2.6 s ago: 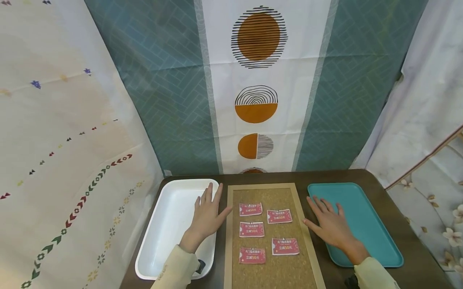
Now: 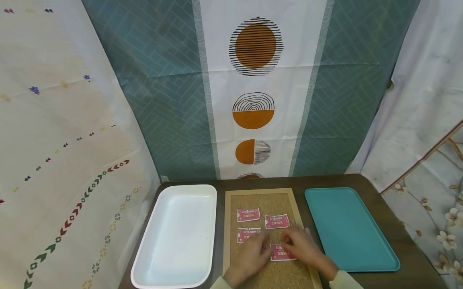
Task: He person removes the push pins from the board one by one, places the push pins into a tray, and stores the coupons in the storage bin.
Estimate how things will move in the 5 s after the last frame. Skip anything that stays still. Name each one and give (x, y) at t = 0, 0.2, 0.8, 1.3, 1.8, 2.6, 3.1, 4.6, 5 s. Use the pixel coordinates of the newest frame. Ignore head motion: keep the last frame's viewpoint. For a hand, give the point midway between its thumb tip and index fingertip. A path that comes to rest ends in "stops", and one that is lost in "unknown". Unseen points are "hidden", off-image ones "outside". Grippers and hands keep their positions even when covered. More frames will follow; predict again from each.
left hand: (269, 242) (270, 243) (274, 248) stops

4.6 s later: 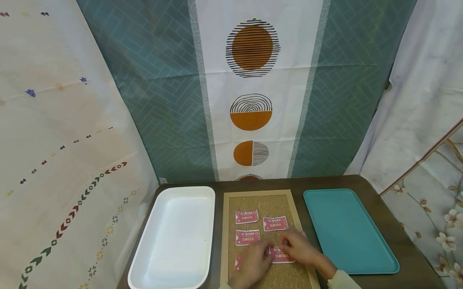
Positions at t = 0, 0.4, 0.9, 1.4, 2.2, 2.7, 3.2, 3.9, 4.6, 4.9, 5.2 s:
pink coupon: (281, 254) (281, 255) (281, 254) (274, 245) (261, 234) (250, 224) (242, 223) (228, 223) (211, 219) (203, 221) (197, 222)
small metal push pin: (280, 246) (281, 246) (285, 241) (291, 234) (302, 231) (310, 230) (318, 228) (324, 227) (326, 228) (327, 229) (329, 231)
left hand: (272, 253) (273, 253) (271, 251) (264, 242) (251, 230) (240, 222) (232, 221) (218, 221) (201, 218) (193, 219) (188, 221)
right hand: (279, 248) (280, 248) (283, 241) (288, 235) (300, 231) (309, 232) (317, 230) (322, 229) (324, 231) stops

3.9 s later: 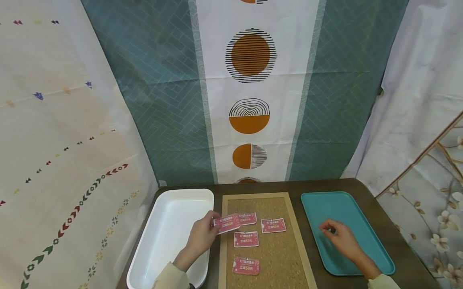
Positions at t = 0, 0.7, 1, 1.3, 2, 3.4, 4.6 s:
pink coupon: (226, 224) (209, 220) (202, 222) (196, 224) (193, 231) (195, 238) (195, 238)
small metal push pin: (321, 229) (323, 230) (324, 231) (326, 233) (327, 234) (328, 238) hidden
left hand: (217, 223) (200, 219) (192, 220) (187, 223) (183, 229) (186, 238) (205, 217)
right hand: (319, 230) (321, 232) (323, 232) (325, 233) (325, 236) (326, 239) (310, 224)

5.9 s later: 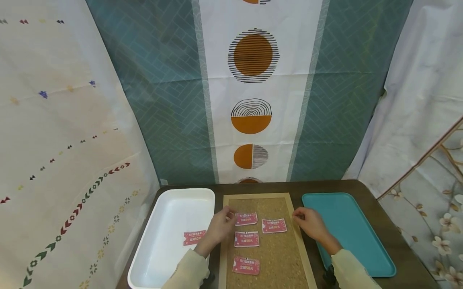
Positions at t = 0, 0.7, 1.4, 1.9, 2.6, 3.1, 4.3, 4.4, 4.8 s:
left hand: (235, 216) (250, 223) (259, 222) (261, 221) stops
right hand: (292, 217) (284, 217) (277, 220) (272, 221) stops

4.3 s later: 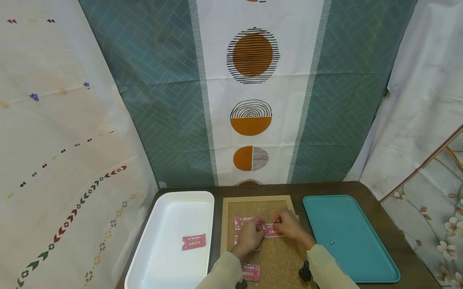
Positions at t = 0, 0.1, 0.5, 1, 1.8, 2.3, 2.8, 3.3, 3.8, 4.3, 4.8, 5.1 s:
pink coupon: (273, 230) (273, 230) (273, 230) (273, 230) (273, 230) (273, 230) (273, 230) (273, 231) (263, 226) (253, 220) (247, 215) (240, 213)
small metal push pin: (273, 223) (273, 223) (273, 223) (273, 223) (273, 224) (273, 224) (273, 224) (277, 223) (278, 220) (286, 222) (295, 224) (301, 224)
left hand: (263, 227) (263, 227) (263, 228) (263, 227) (263, 228) (263, 228) (263, 228) (261, 226) (252, 221) (243, 216) (236, 210) (230, 209)
right hand: (271, 225) (271, 225) (271, 226) (271, 225) (272, 226) (272, 226) (272, 226) (275, 223) (277, 223) (284, 224) (294, 225) (300, 225)

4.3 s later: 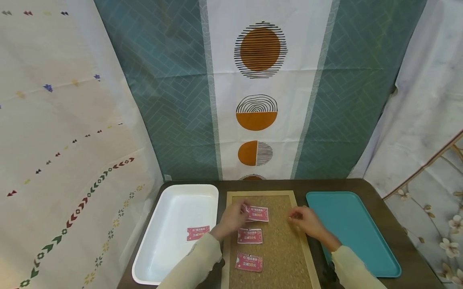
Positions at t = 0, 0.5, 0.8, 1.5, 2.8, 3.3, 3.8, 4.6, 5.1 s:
pink coupon: (257, 214) (251, 208) (244, 207) (234, 204) (208, 211) (198, 218) (195, 226) (196, 231) (196, 231)
small metal push pin: (289, 217) (297, 219) (304, 219) (314, 221) (332, 230) (332, 231) (333, 233) hidden hidden
left hand: (247, 209) (240, 204) (234, 203) (222, 201) (196, 209) (187, 215) (186, 222) (190, 219) (203, 214)
right hand: (287, 218) (297, 220) (303, 220) (313, 222) (330, 230) (331, 233) (331, 234) (331, 231) (322, 227)

